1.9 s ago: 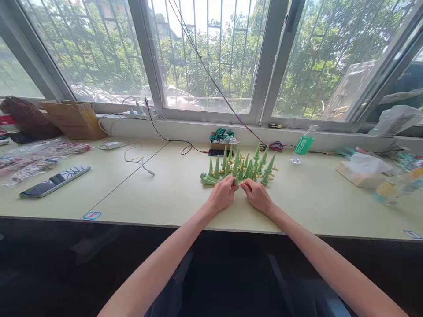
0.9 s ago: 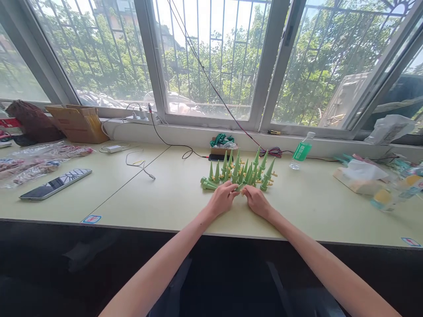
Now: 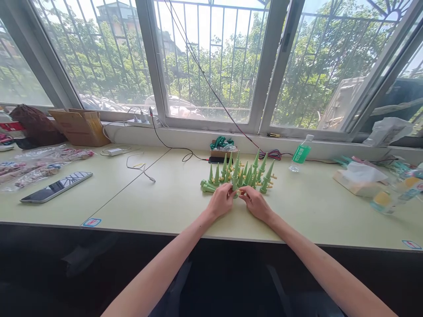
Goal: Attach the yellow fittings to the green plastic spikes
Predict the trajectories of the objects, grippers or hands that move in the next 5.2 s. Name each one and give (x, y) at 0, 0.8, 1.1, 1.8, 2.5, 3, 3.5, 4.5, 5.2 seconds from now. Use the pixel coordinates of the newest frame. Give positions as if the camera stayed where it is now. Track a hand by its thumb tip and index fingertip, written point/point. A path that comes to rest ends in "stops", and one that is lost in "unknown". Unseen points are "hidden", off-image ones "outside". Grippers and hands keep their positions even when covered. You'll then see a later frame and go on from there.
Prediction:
right hand: (241, 195)/(238, 192) (241, 191)/(243, 199) (241, 189)/(243, 198) (239, 192)/(239, 191) (240, 195)/(238, 197) (242, 192)/(242, 199) (241, 194)/(239, 190) (244, 191)/(245, 199) (243, 193)/(237, 188)

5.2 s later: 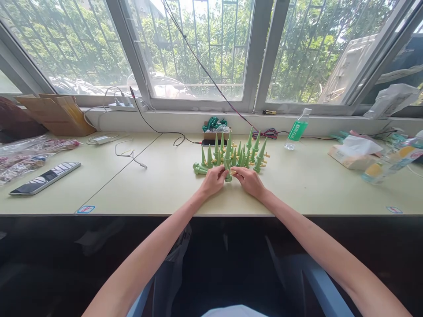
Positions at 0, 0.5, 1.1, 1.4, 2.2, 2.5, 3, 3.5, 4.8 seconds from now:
green plastic spike: (228, 174) (228, 176) (230, 171) (228, 175) (233, 179) (235, 179) (237, 183) (234, 178) (238, 185)
small yellow fitting: (232, 173) (231, 174) hidden hidden (237, 177) (237, 178) (238, 178) (238, 178) hidden
left hand: (228, 171)/(222, 178) (229, 175)/(222, 180) (229, 175)/(229, 179) (228, 179)/(226, 182) (232, 181)/(231, 185) (233, 180)/(233, 183) (232, 182)/(232, 186) (234, 180)/(236, 181) (239, 187)/(236, 191)
right hand: (234, 174)/(229, 170) (234, 176)/(229, 175) (233, 177)/(231, 180) (232, 179)/(230, 182) (239, 178)/(235, 180) (239, 178)/(235, 181) (239, 178)/(243, 187) stops

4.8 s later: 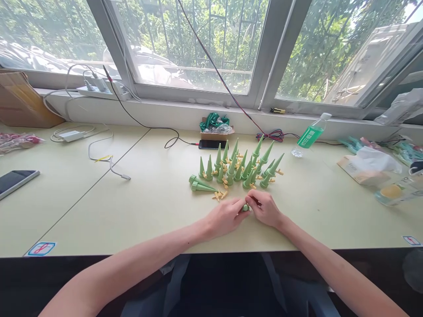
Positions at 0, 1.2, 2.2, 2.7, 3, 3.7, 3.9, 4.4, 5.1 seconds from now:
green plastic spike: (246, 207) (240, 196) (239, 196) (240, 200) (240, 198) (238, 193) stops
left hand: (247, 211)/(242, 214) (242, 197)/(239, 202) (240, 198)/(237, 203) (238, 204)/(235, 207) (240, 203)/(236, 206) (240, 196)/(232, 202) (240, 195)/(230, 202) (238, 195)/(232, 197) (211, 187)/(211, 184)
right hand: (248, 198)/(250, 206) (245, 199)/(249, 202) (245, 199)/(246, 204) (243, 202)/(248, 207) (245, 201)/(248, 208) (245, 196)/(245, 198) (258, 185)/(255, 180) (255, 181)/(255, 170) (251, 172)/(252, 174)

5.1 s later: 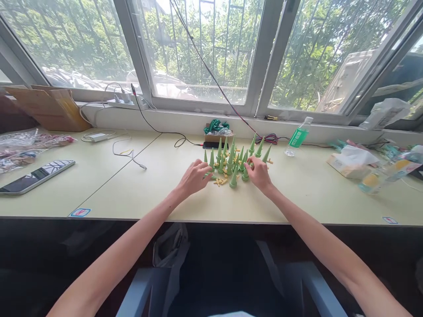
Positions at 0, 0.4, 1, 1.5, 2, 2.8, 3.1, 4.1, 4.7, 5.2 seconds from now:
green spike with yellow fitting: (246, 173) (251, 164) (246, 173) (245, 174) (246, 173) hidden hidden hidden hidden hidden
green plastic spike: (209, 177) (208, 176) (203, 174) (197, 167) stops
green plastic spike: hidden hidden (204, 169) (189, 157) (194, 161) (192, 163) (193, 163) (189, 164) stops
left hand: (212, 175)/(212, 174) (203, 178)/(206, 176) (202, 177)/(199, 178) (197, 159)/(196, 162) (202, 164)/(199, 169) (201, 165)/(199, 169) (202, 166)/(200, 169) (205, 162)/(199, 158) (215, 157)/(214, 150) (212, 150)/(212, 152)
right hand: (246, 163)/(247, 165) (251, 154)/(253, 156) (245, 162)/(248, 164) (246, 163)/(246, 159) (247, 164)/(247, 159) (232, 172)/(237, 178) (236, 166)/(243, 172) (237, 173)/(245, 179) stops

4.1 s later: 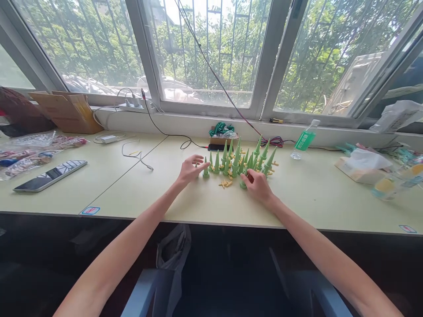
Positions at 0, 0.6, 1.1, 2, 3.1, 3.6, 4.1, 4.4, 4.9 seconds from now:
green spike with yellow fitting: (217, 165) (217, 165) (217, 162) (217, 182) stops
green spike with yellow fitting: (225, 160) (225, 160) (225, 160) (225, 160) (233, 153) (231, 152) (233, 152) (233, 157) (233, 157)
left hand: (210, 163)/(205, 160) (221, 158)/(219, 152) (217, 152)/(217, 154) (217, 160)/(219, 154) (237, 160)/(231, 161) (234, 159)/(229, 161) (233, 156)/(229, 153) (237, 154)/(231, 143) (246, 146)/(236, 137)
right hand: (242, 175)/(251, 182) (242, 177)/(250, 183) (241, 178)/(251, 183) (242, 178)/(250, 184) (242, 180)/(251, 184) (242, 179)/(251, 185) (242, 180)/(250, 185) (247, 175)/(247, 175) (285, 136)/(274, 139)

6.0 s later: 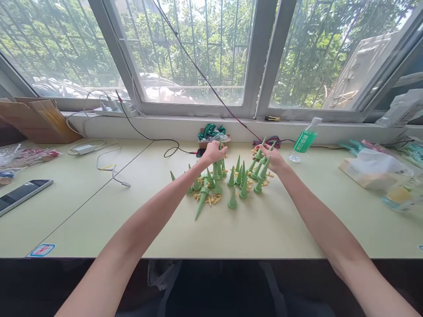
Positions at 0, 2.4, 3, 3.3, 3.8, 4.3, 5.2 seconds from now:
green spike with yellow fitting: (220, 155) (221, 174) stops
green spike with yellow fitting: (258, 153) (255, 172) (255, 172) (255, 172) hidden hidden hidden
left hand: (227, 148)/(226, 156) (234, 168)/(237, 160) (234, 166)/(235, 167) (233, 150)/(232, 154) (208, 185)/(201, 195) (214, 204)/(214, 200) (224, 201)/(220, 203)
right hand: (258, 143)/(258, 148) (271, 159)/(275, 158) (259, 178)/(261, 169) (262, 172)/(263, 169) (266, 170)/(275, 158) (235, 192)/(240, 186) (232, 200)/(235, 201)

